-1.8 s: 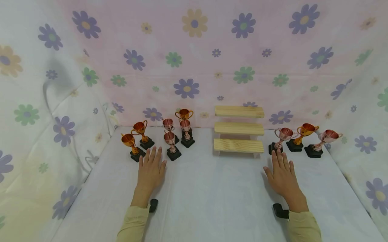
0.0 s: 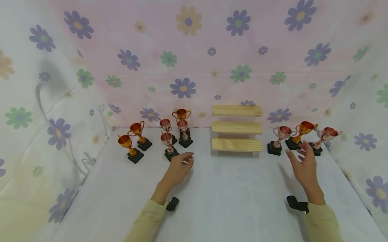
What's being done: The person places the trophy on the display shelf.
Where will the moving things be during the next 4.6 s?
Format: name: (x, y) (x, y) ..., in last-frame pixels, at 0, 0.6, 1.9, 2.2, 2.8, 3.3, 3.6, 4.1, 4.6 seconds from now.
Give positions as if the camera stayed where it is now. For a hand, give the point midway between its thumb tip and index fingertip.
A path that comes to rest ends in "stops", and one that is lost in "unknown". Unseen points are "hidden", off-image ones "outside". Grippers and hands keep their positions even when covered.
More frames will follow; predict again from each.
rose-gold trophy cup: (279, 140) (279, 140) (274, 146) (275, 138) (242, 108) (229, 98) (227, 98) (222, 97) (221, 96)
left hand: (190, 157) (208, 148) stops
right hand: (292, 144) (284, 133) (274, 141) (274, 133) (244, 100) (227, 88) (224, 87) (219, 86) (219, 86)

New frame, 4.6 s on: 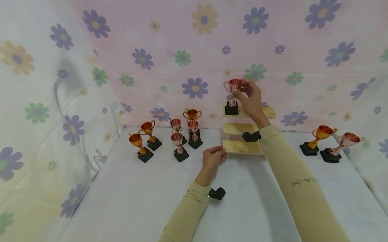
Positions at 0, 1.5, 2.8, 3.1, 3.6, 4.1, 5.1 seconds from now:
rose-gold trophy cup: (340, 147) (340, 147) (341, 150) (345, 156) (338, 151) (304, 125) (259, 102)

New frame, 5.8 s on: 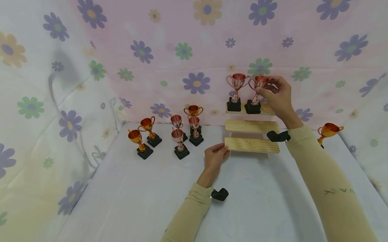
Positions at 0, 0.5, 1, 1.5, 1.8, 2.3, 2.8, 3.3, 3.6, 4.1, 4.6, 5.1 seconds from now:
gold trophy cup: (323, 137) (323, 137) (323, 137) (323, 137) (323, 137) (323, 137) (323, 137) (324, 138) (324, 138) (326, 139) (321, 142) (311, 134)
right hand: (256, 84) (255, 84) (255, 85) (260, 92) (292, 96) (347, 114) (333, 133) (327, 133) (331, 128) (330, 127) (319, 133) (313, 126)

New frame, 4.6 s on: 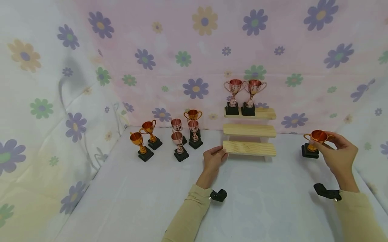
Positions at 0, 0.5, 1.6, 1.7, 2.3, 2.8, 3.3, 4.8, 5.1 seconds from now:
gold trophy cup: (314, 144) (304, 135) (280, 100) (277, 99) (272, 98) stops
left hand: (221, 148) (221, 148) (221, 148) (221, 148) (221, 148) (221, 148) (220, 148) (128, 138) (131, 135)
right hand: (314, 136) (306, 128) (282, 89) (278, 87) (271, 86) (270, 88) (291, 99) (268, 151) (266, 150)

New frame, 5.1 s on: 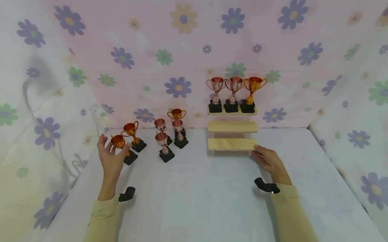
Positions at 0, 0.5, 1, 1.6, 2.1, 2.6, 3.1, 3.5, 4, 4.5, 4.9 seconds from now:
gold trophy cup: (124, 149) (124, 150) (124, 148) (123, 149) (124, 149) (133, 146) (171, 143) (211, 143) (230, 119) (232, 118) (240, 117)
left hand: (112, 138) (116, 135) (114, 137) (113, 141) (112, 140) (118, 140) (158, 134) (205, 133) (227, 110) (229, 108) (236, 107)

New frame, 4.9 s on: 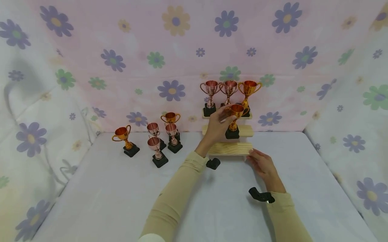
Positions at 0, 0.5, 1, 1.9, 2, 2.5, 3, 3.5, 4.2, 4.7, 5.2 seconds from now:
gold trophy cup: (235, 121) (245, 119) (249, 118) stops
gold trophy cup: (127, 141) (127, 141) (127, 141) (127, 141) (127, 141) (127, 141) (127, 141) (127, 141) (126, 142) (116, 147) (129, 137)
left hand: (231, 111) (241, 108) (245, 107) (226, 153) (217, 166) (159, 182) (112, 155) (116, 139) (119, 135) (108, 138) (120, 127)

